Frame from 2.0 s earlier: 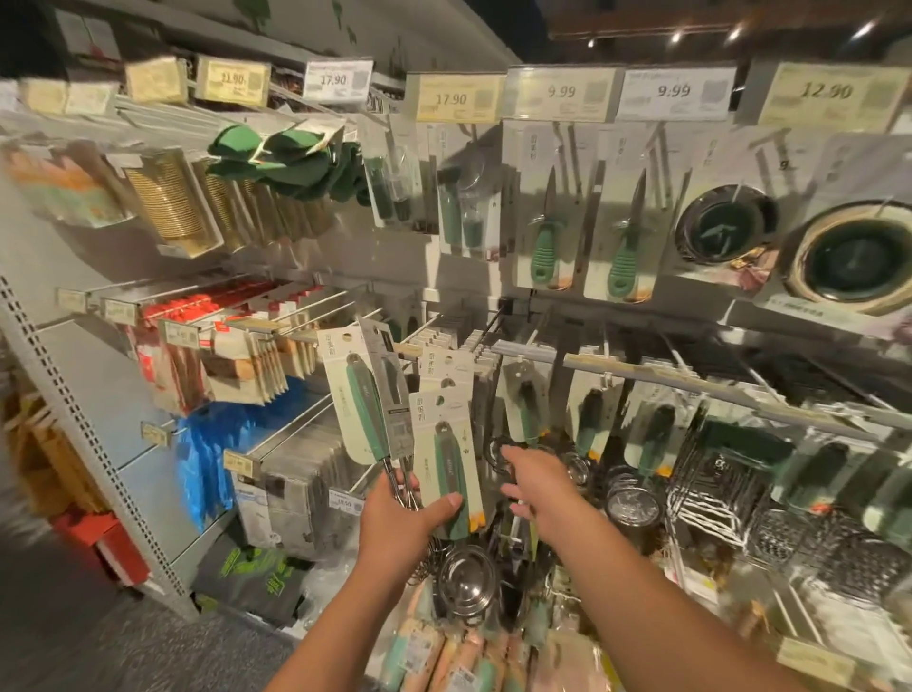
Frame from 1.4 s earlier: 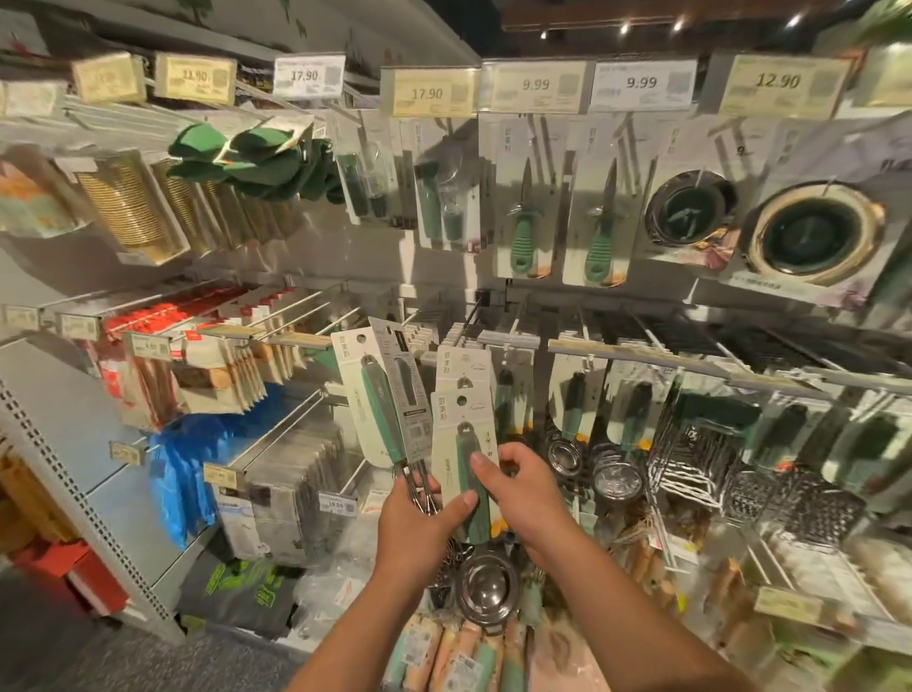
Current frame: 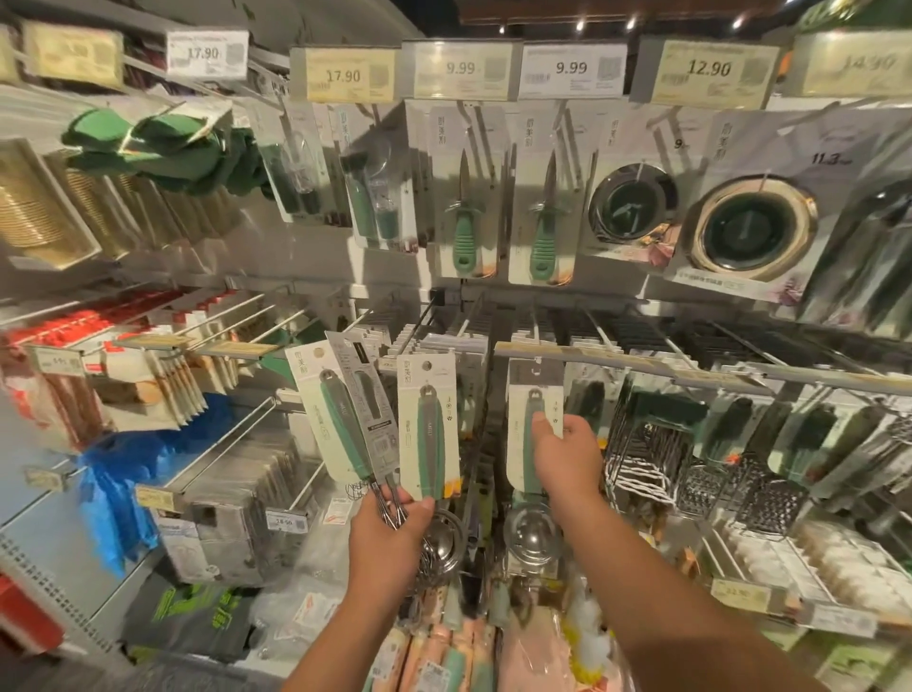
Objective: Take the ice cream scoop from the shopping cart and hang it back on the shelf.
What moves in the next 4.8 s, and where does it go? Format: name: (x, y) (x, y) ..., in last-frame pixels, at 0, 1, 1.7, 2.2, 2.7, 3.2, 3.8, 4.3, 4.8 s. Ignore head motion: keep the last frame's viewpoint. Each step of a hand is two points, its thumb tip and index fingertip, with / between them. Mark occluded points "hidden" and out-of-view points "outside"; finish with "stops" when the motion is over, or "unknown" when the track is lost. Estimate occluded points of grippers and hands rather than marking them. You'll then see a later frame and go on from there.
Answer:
green-handled round steel strainer on card: (534, 459) (524, 426) hidden hidden hidden hidden hidden hidden hidden
green-handled round steel strainer on card: (430, 464) (486, 495) (539, 465) (536, 437) (462, 415) stops
green-handled whisk on card: (378, 442) (381, 473) (394, 466) (386, 461) (335, 471) (224, 471) (200, 494) (209, 515) (270, 502)
green-handled whisk on card: (359, 464) (358, 486) (367, 475) (354, 464) (309, 473) (217, 470) (165, 458) (151, 472) (211, 472)
left hand: (426, 502)/(411, 507) (413, 528)/(402, 529) (415, 508)/(419, 513) (410, 500)/(410, 503) (352, 503)/(360, 514) (238, 504)/(240, 515) (176, 486)/(195, 486) (164, 493)/(184, 497) (218, 488)/(240, 501)
right hand: (543, 409)/(559, 413) (476, 440)/(494, 427) (531, 406)/(548, 409) (532, 394)/(560, 398) (455, 427)/(474, 436) (188, 433)/(255, 422) (237, 418)/(206, 447) (235, 438)/(250, 454) (274, 420)/(295, 456)

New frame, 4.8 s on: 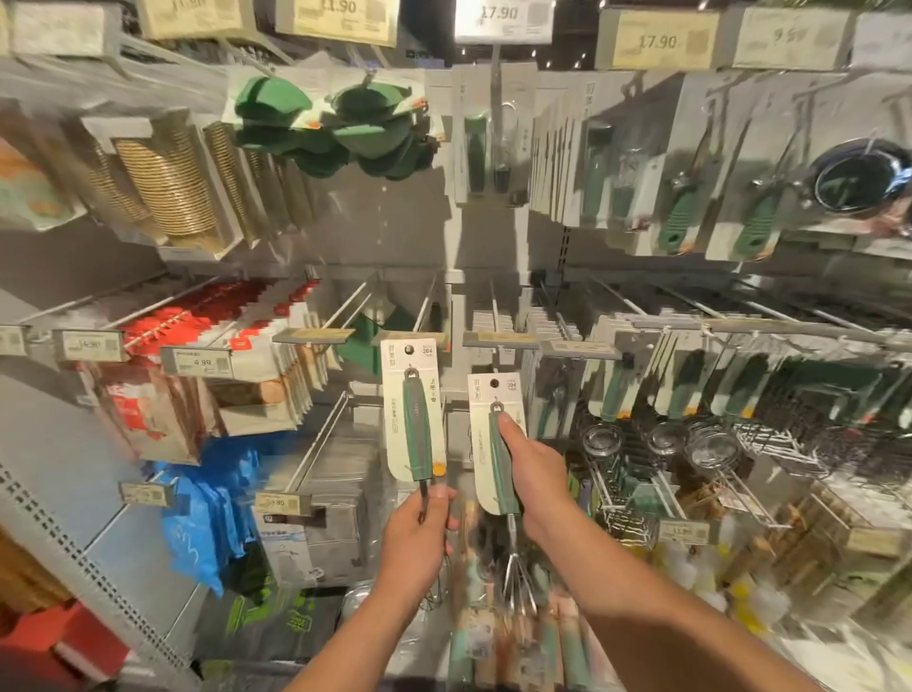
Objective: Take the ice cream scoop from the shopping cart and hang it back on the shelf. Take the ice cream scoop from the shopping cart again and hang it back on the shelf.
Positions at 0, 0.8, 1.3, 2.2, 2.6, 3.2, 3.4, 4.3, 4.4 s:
green-handled whisk on card: (506, 492) (480, 442) (494, 411) hidden hidden hidden hidden hidden hidden
green-handled whisk on card: (420, 468) (425, 461) (447, 479) (500, 481) (497, 455) (493, 440) (490, 436) hidden hidden
left hand: (438, 483)/(458, 495) (434, 473)/(457, 485) (454, 492)/(478, 509) (459, 479)/(477, 490) (454, 453)/(474, 471) (445, 465)/(463, 483) (443, 475)/(456, 498) outside outside
right hand: (493, 410)/(489, 445) (489, 397)/(511, 424) (449, 399)/(442, 427) (494, 409)/(493, 409) (491, 380)/(514, 389) (496, 412)/(515, 427) (513, 424)/(508, 450) outside outside

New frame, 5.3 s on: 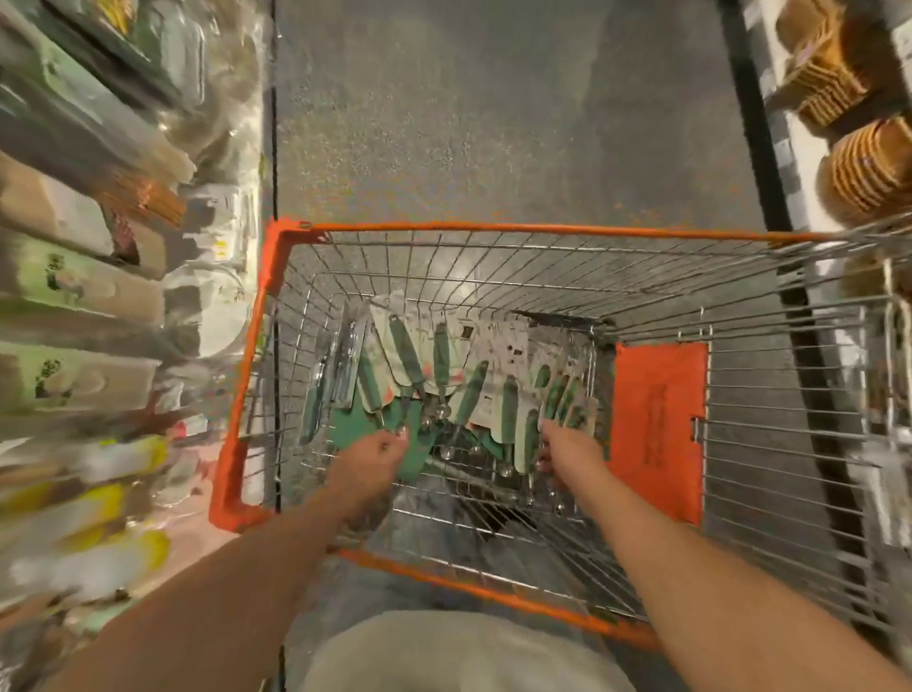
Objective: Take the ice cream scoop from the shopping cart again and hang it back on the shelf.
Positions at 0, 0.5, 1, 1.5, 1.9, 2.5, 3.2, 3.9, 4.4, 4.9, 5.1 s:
green-handled ice cream scoop on card: (442, 364) (442, 364) (442, 364) (442, 364) (439, 363) (448, 372) (450, 373) (438, 389) (441, 378) (449, 357) (453, 350)
green-handled ice cream scoop on card: (408, 357) (408, 357) (408, 357) (408, 357) (400, 352) (410, 359) (395, 408) (402, 394) (410, 387) (414, 371) (416, 364)
green-handled ice cream scoop on card: hidden hidden hidden hidden hidden (392, 382) (416, 388) hidden hidden hidden hidden
left hand: (404, 433)/(403, 456) (414, 423)/(411, 434) (394, 384)/(351, 397) (390, 377)/(400, 403) (412, 374)/(423, 397) (422, 386)/(443, 403) (427, 424)/(429, 449) (423, 396)/(389, 392) (431, 407)/(398, 396) (440, 405)/(422, 387) (453, 392)/(423, 377)
right hand: (544, 423)/(539, 446) (517, 435)/(508, 456) (501, 400)/(501, 412) (437, 386)/(432, 411) (429, 401)/(419, 412) (454, 394)/(443, 424) (444, 405)/(439, 406) (448, 389)/(458, 398) (448, 381)/(441, 389) (447, 372)/(452, 372) (460, 378)/(454, 379)

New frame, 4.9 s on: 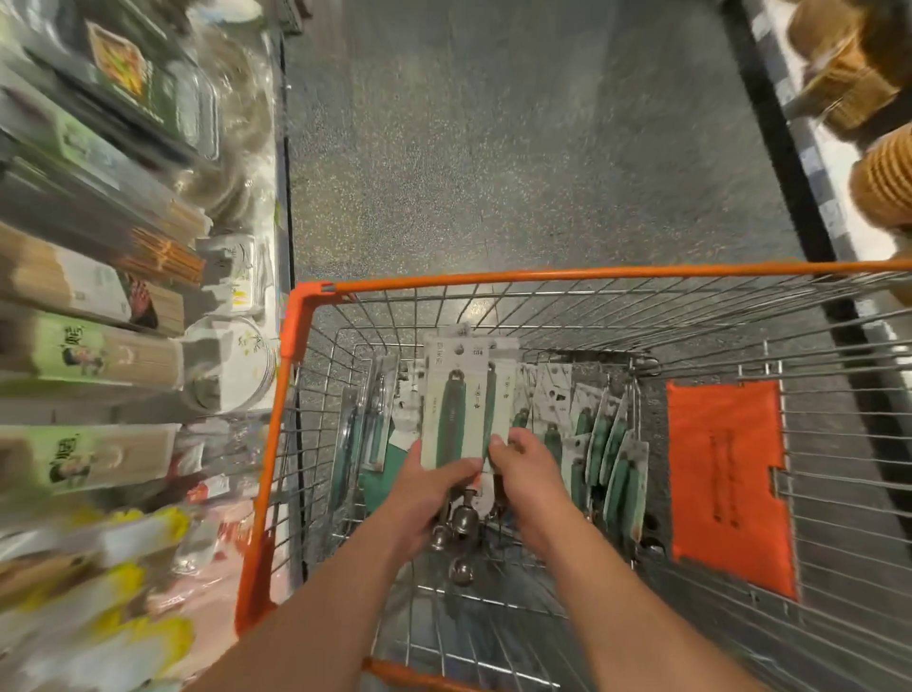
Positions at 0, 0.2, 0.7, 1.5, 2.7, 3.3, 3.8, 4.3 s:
green-handled ice cream scoop on card: (493, 421) (502, 420) (387, 603) hidden hidden hidden hidden hidden
green-handled ice cream scoop on card: (450, 432) (455, 429) (302, 573) hidden hidden hidden hidden hidden
left hand: (484, 473)/(460, 450) (501, 464)/(462, 441) (381, 599)/(331, 570) unknown
right hand: (489, 434)/(493, 431) (506, 444)/(499, 445) (426, 531)/(403, 548) unknown

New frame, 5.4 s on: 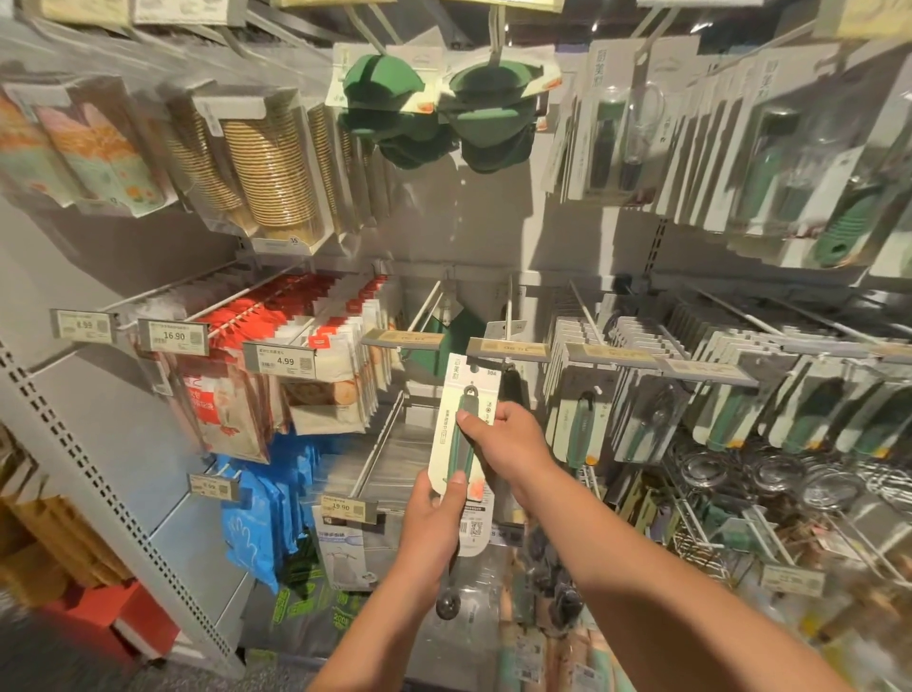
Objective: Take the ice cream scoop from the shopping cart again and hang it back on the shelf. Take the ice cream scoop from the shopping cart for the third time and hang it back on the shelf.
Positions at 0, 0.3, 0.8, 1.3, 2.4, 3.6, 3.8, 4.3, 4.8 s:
green-handled ice cream scoop on card: (462, 449) (466, 454) (488, 464) (500, 449) (500, 383) hidden hidden hidden hidden
green-handled ice cream scoop on card: (470, 511) (468, 517) (449, 500) (446, 499) (469, 500) (495, 441) (494, 432) (521, 419) hidden
left hand: (464, 477)/(464, 462) (469, 478)/(469, 470) (452, 462)/(468, 473) (423, 461)/(470, 479) (422, 448)/(478, 456) (478, 459)/(479, 454) (473, 453)/(476, 451) (623, 524)/(627, 540) outside
right hand: (459, 412)/(472, 417) (464, 415)/(473, 413) (485, 424)/(487, 410) (505, 398)/(512, 394) (473, 445)/(471, 437) (498, 381)/(518, 392) (501, 389)/(517, 413) (671, 541)/(667, 564) outside

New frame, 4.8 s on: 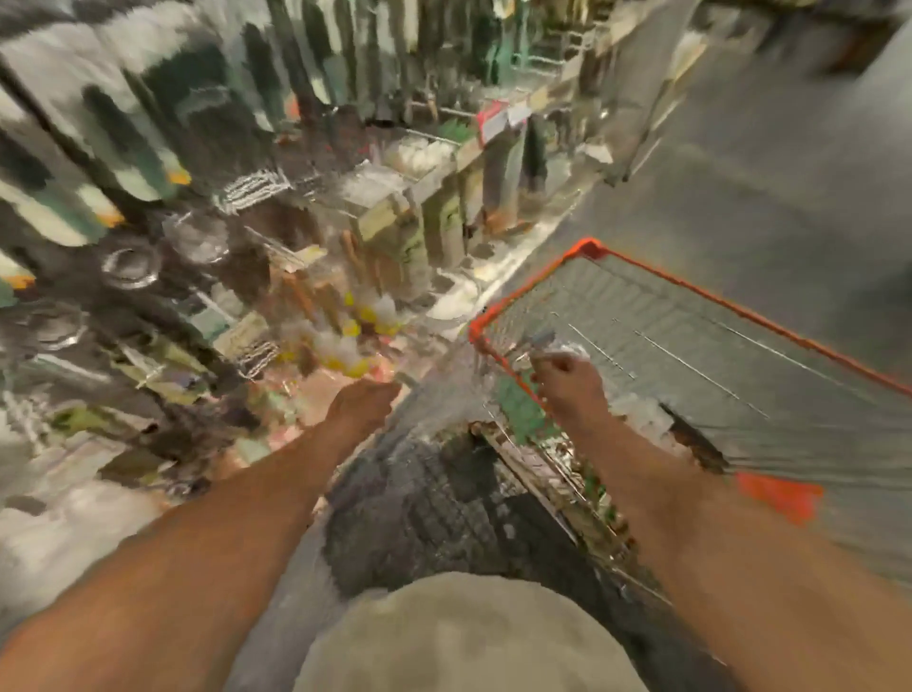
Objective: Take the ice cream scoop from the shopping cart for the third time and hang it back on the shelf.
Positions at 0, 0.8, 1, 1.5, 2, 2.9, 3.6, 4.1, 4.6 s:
green-handled ice cream scoop on card: hidden (565, 398) (565, 398) (565, 398) (569, 398) (616, 434) (620, 428) (610, 430) (618, 402)
green-handled ice cream scoop on card: hidden (656, 521) (656, 521) (656, 521) (656, 521) (635, 512) (624, 496) (627, 496) (650, 468)
left hand: (394, 385)/(397, 398) (581, 380)/(570, 389) (575, 385)/(567, 389) (570, 399)/(544, 391) (571, 408)/(554, 398) (610, 434)/(593, 424) (613, 435)/(608, 430) (609, 431)/(604, 425) (622, 400)/(603, 372)
right hand: (529, 354)/(530, 380) (669, 456)/(658, 477) (651, 468)/(640, 491) (638, 467)/(646, 490) (651, 477)/(672, 517) (647, 483)/(657, 505) (642, 461)/(648, 489) (634, 464)/(638, 476) (655, 428)/(647, 439)

